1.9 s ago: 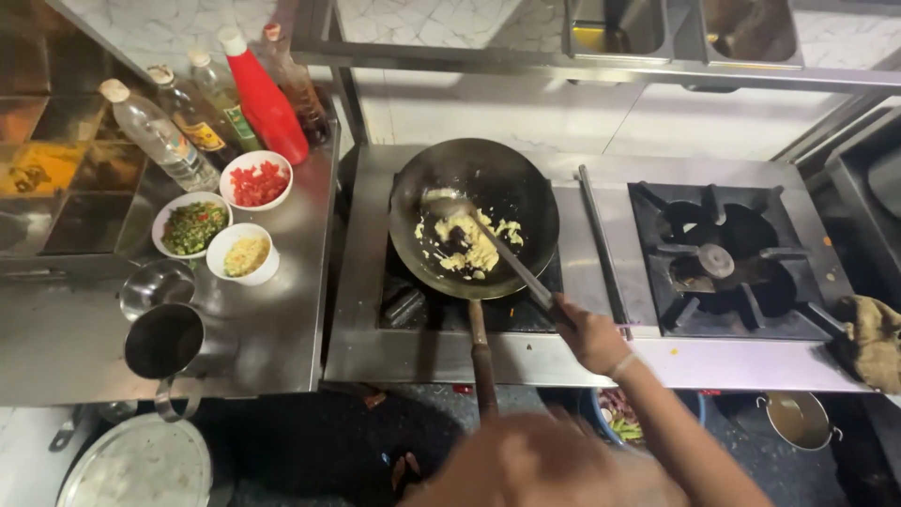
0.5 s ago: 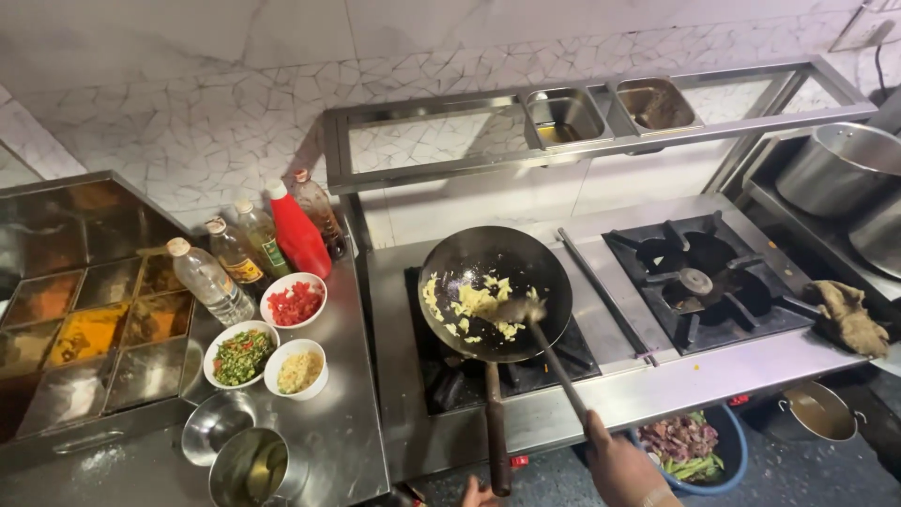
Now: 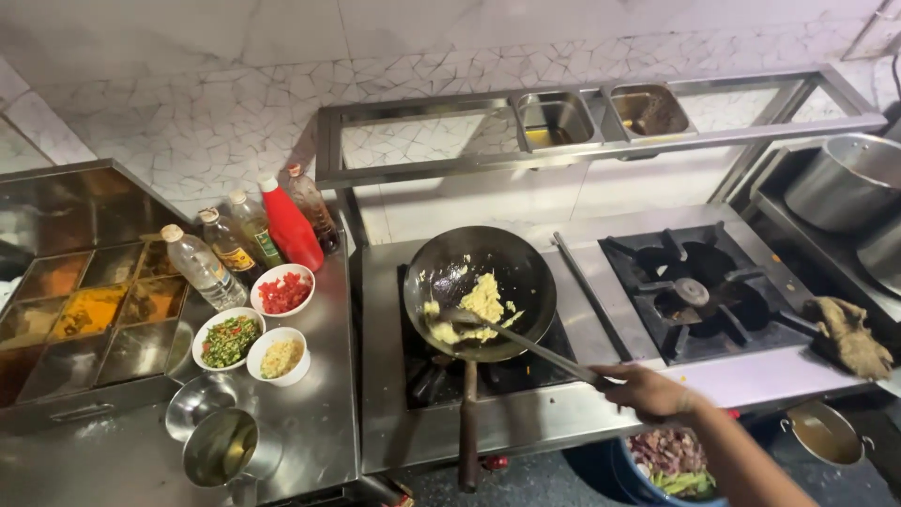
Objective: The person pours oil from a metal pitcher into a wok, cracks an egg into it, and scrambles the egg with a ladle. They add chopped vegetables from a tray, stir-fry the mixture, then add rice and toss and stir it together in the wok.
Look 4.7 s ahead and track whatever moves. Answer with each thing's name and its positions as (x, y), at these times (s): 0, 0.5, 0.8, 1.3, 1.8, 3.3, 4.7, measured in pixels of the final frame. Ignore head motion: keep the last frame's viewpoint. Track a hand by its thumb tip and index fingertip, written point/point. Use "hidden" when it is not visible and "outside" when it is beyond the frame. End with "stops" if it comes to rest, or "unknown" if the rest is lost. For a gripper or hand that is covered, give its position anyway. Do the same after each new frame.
long metal ladle: (524, 344) (532, 340) (539, 352) (546, 345) (547, 349) (524, 338) (525, 307)
right hand: (602, 388)/(587, 359) (607, 386)/(586, 349) (599, 392)/(581, 361) (612, 379)/(591, 345) (612, 396)/(588, 358) (595, 387)/(579, 351) (571, 379)/(564, 345)

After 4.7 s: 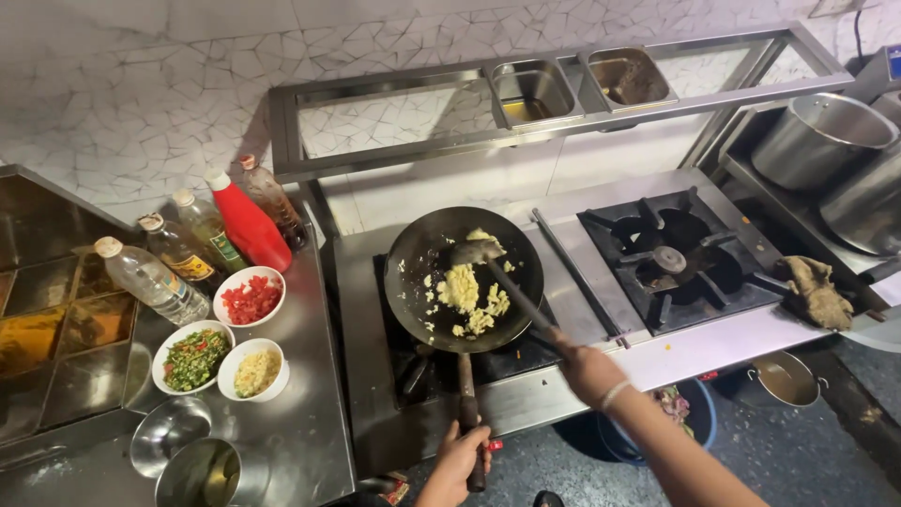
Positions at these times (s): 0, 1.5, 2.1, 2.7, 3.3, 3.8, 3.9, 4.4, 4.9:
long metal ladle: (518, 297) (545, 319) (538, 309) (535, 311) (506, 315) (524, 295) (516, 319) (506, 306) (508, 292)
scrambled egg: (467, 293) (476, 293) (476, 298) (473, 299) (469, 311) (476, 302) (471, 294) (459, 288) (462, 298)
right hand: (571, 368)/(561, 333) (611, 394)/(595, 354) (588, 366)/(581, 331) (576, 376)/(574, 342) (556, 380)/(547, 343) (595, 363)/(577, 331) (597, 364)/(578, 330) (577, 372)/(554, 339) (560, 358)/(547, 322)

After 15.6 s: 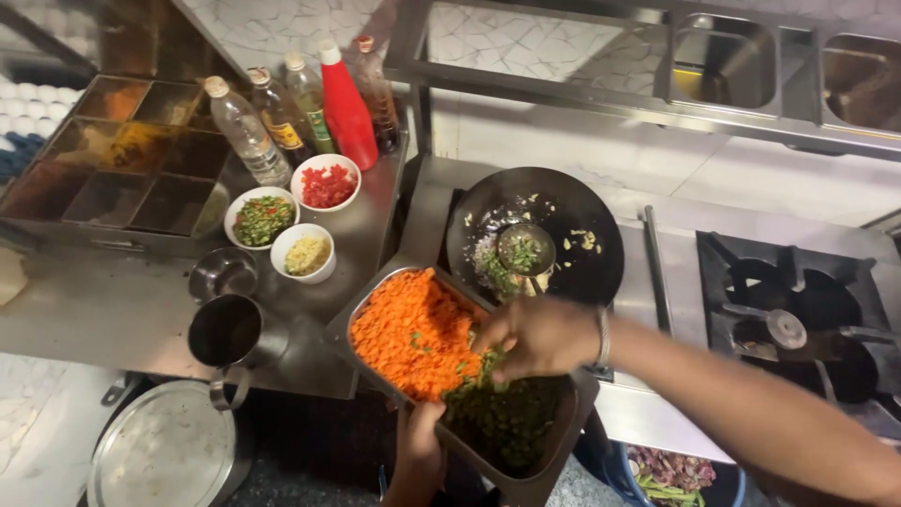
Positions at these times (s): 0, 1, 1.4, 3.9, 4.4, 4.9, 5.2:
long metal ladle: (536, 289) (536, 289) (536, 289) (536, 289) (536, 289) (550, 335) (542, 313)
steel tray of chopped carrots and greens: (462, 375) (457, 365) (443, 372) hidden hidden hidden hidden
handful of diced carrots: hidden (506, 244) (508, 269) (508, 269) (508, 269) (508, 269) (509, 284)
left hand: (435, 401)/(433, 383) (423, 386)/(418, 387) (405, 380)/(405, 386) unknown
right hand: (487, 342)/(477, 330) (487, 223)/(486, 231) (523, 213)/(521, 208) unknown

